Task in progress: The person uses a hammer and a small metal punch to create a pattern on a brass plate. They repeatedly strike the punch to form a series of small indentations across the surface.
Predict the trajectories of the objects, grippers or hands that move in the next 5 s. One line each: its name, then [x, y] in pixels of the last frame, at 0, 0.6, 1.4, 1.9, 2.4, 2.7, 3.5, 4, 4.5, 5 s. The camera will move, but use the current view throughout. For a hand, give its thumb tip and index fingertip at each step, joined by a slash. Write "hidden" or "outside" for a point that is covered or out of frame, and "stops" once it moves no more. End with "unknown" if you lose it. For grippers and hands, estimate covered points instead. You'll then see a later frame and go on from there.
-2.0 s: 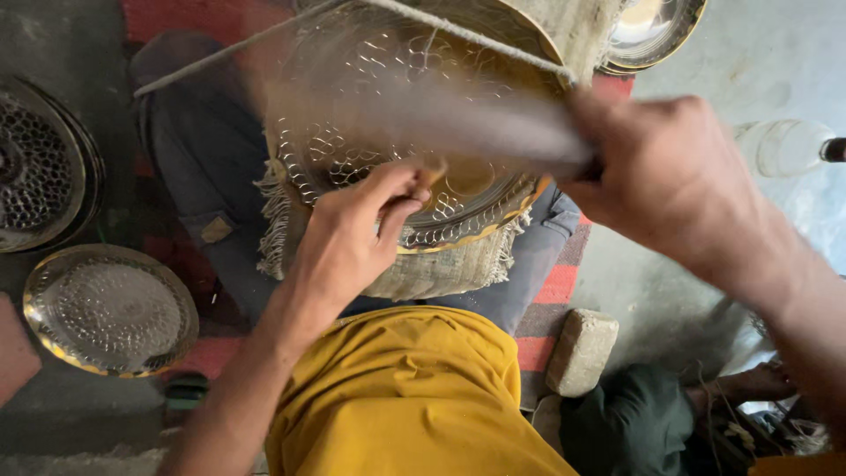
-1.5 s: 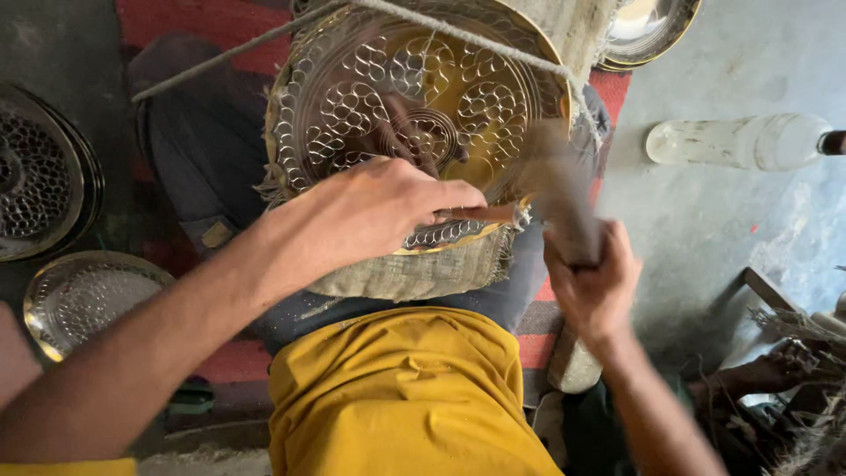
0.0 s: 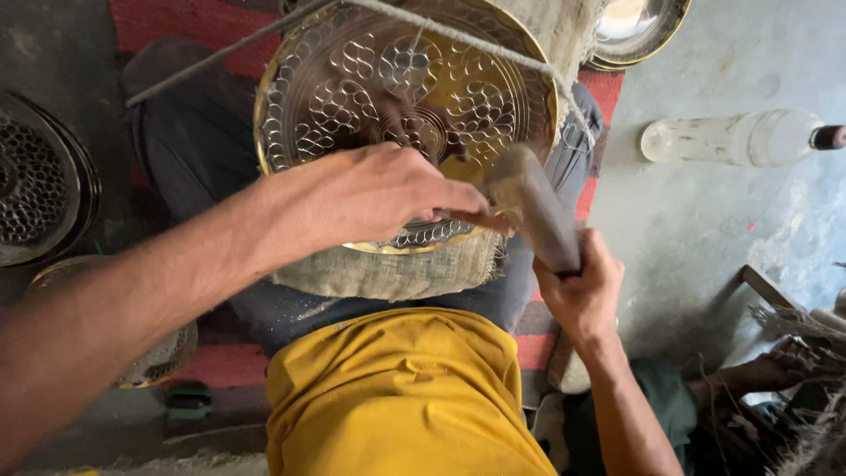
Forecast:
dark wooden mallet stick: [539, 214] [520, 120] [307, 79] [460, 148] [638, 223] [649, 262] [548, 208] [567, 104] [460, 87] [331, 35]
small wood-handled metal punch: [476, 218] [389, 178] [372, 187] [437, 186] [477, 217] [484, 202] [479, 208] [443, 175] [384, 180] [366, 191]
left hand: [418, 208]/[482, 204] [398, 202]/[388, 161] [401, 203]/[379, 181] [430, 205]/[445, 168] [412, 203]/[486, 199] [446, 204]/[499, 186] [431, 195]/[495, 194] [427, 199]/[441, 163] [404, 194]/[388, 171] [403, 196]/[373, 187]
right hand: [544, 247]/[557, 258] [567, 187]/[590, 162] [514, 111]/[507, 75] [557, 159]/[590, 131] [546, 240]/[574, 247] [535, 260]/[546, 267] [552, 233]/[578, 231] [592, 172]/[628, 150] [591, 119]/[600, 102] [552, 107]/[551, 35]

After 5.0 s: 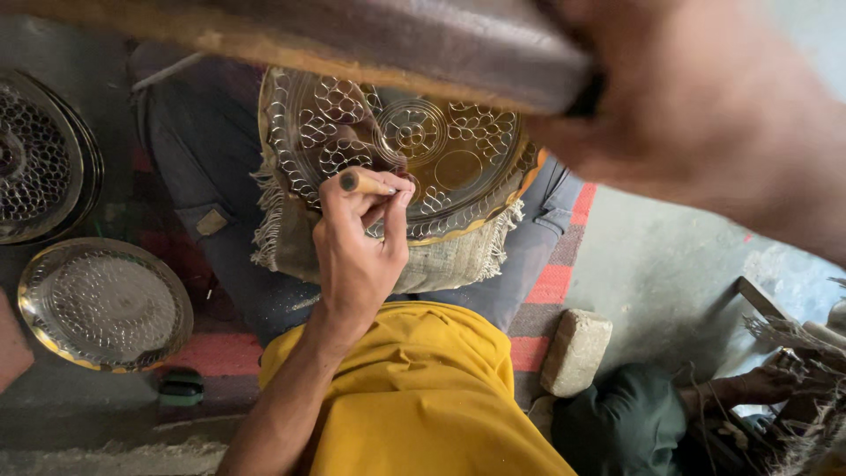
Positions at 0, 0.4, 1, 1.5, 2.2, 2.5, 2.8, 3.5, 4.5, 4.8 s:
dark wooden mallet stick: [344, 37] [410, 116] [567, 161] [645, 224] [537, 158] [564, 70] [433, 115] [371, 120] [409, 113] [457, 76]
small wood-handled metal punch: [370, 186] [396, 172] [477, 192] [483, 189] [468, 182] [437, 167] [386, 168] [357, 190] [415, 161] [443, 161]
left hand: [406, 193]/[377, 183] [414, 188]/[400, 164] [434, 204]/[464, 183] [444, 192]/[495, 178] [425, 183]/[463, 172] [422, 190]/[434, 154] [403, 185]/[388, 158] [400, 187]/[367, 181] [419, 185]/[413, 154] [432, 190]/[442, 153]
right hand: [549, 112]/[550, 44] [564, 108]/[580, 82] [563, 209]/[590, 201] [533, 216]/[549, 219] [574, 194]/[596, 182] [589, 144]/[617, 121] [571, 101]/[576, 76] [541, 93]/[509, 37] [567, 85]/[557, 54] [578, 135]/[590, 107]

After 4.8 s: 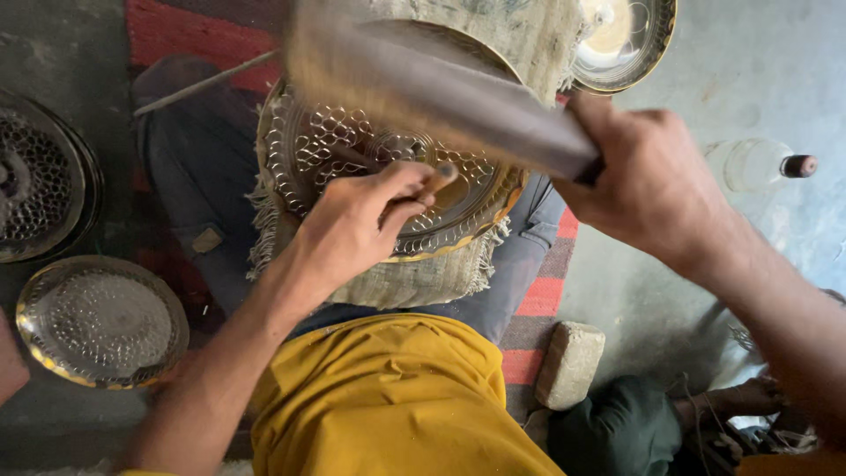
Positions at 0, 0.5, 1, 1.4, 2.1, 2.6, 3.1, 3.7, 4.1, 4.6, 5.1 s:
dark wooden mallet stick: [449, 106] [630, 193] [536, 237] [523, 184] [341, 143] [367, 97] [648, 160] [590, 112] [535, 164] [598, 98] [440, 140]
small wood-handled metal punch: [436, 182] [478, 202] [481, 233] [455, 192] [372, 195] [391, 158] [472, 206] [427, 176] [460, 193] [432, 178] [387, 183]
left hand: [425, 209]/[435, 175] [427, 192]/[487, 189] [420, 196]/[484, 216] [418, 200]/[455, 181] [393, 201]/[376, 190] [399, 185]/[396, 168] [425, 197]/[478, 188] [419, 192]/[429, 157] [406, 201]/[452, 174] [408, 203]/[427, 166] [398, 199]/[388, 176]
right hand: [560, 163]/[570, 137] [519, 241]/[525, 247] [527, 245]/[541, 256] [563, 205]/[584, 196] [524, 131]/[507, 85] [540, 121]/[553, 96] [571, 217]/[593, 220] [581, 183]/[616, 170] [557, 209]/[588, 197] [579, 186]/[584, 141] [583, 142]/[587, 140]

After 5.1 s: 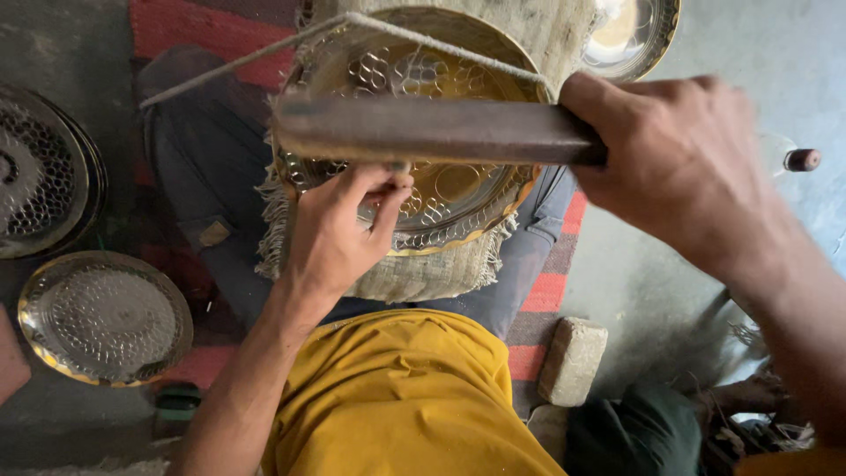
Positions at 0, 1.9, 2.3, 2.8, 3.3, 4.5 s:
dark wooden mallet stick: [449, 132] hidden [705, 162] [533, 142] [578, 91] [622, 90]
small wood-handled metal punch: [397, 175] [415, 125] [457, 160] [460, 165] [454, 164] [236, 57]
left hand: [407, 192]/[399, 168] [420, 165]/[426, 122] [431, 179]/[456, 141] [434, 183]/[466, 145] [426, 188]/[452, 150] [316, 58]/[260, 25]

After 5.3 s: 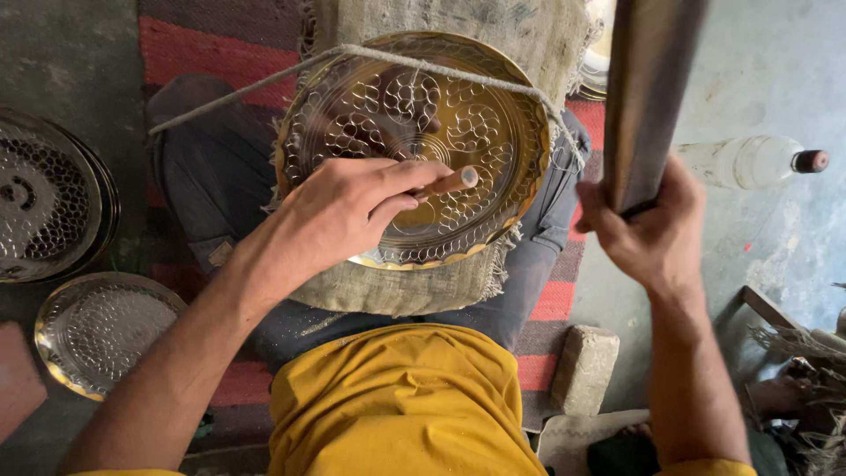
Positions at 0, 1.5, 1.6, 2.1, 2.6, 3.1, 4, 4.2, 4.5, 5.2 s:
dark wooden mallet stick: [648, 93] [694, 234] [657, 245] [656, 214] [502, 181] [423, 168] [571, 284] [616, 323] [586, 283] [566, 252]
small wood-handled metal punch: [444, 184] [471, 193] [475, 204] [483, 223] [421, 207] [394, 213] [496, 245] [502, 241] [500, 256] [497, 235]
left hand: [418, 207]/[446, 168] [444, 217]/[474, 181] [440, 217]/[480, 188] [433, 216]/[490, 208] [422, 215]/[429, 191] [412, 216]/[395, 204] [442, 221]/[500, 232] [448, 221]/[511, 230] [446, 230]/[505, 249] [435, 204]/[498, 219]
right hand: [588, 188]/[606, 172] [568, 228]/[582, 236] [559, 243]/[576, 245] [561, 235]/[568, 247] [591, 180]/[605, 171] [559, 160]/[580, 137] [523, 281]/[536, 288] [520, 283]/[530, 289] [526, 273]/[533, 284] [532, 258]/[555, 266]

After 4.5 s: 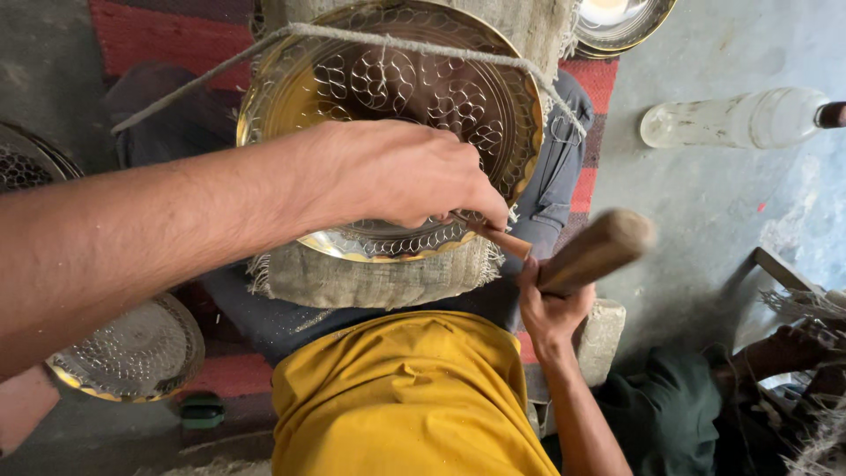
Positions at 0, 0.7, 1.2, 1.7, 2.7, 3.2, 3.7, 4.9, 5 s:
dark wooden mallet stick: [591, 255] [568, 224] [510, 121] [435, 75] [497, 54] [633, 143] [545, 245] [530, 255] [614, 266]
small wood-handled metal punch: [496, 235] [492, 212] [435, 170] [385, 174] [413, 169] [476, 189] [494, 239] [478, 238] [478, 234]
left hand: [436, 211]/[500, 228] [422, 182]/[492, 194] [421, 193]/[434, 151] [405, 190]/[387, 162] [418, 195]/[409, 159] [426, 189]/[479, 171] [434, 213]/[489, 226] [424, 215]/[481, 226] [422, 213]/[477, 223]
right hand: [527, 248]/[535, 260] [532, 232]/[557, 240] [574, 150]/[600, 127] [556, 143]/[579, 108] [584, 135]/[626, 97] [591, 197]/[626, 190] [525, 253]/[537, 254] [516, 262]/[529, 266] [515, 259]/[528, 266]

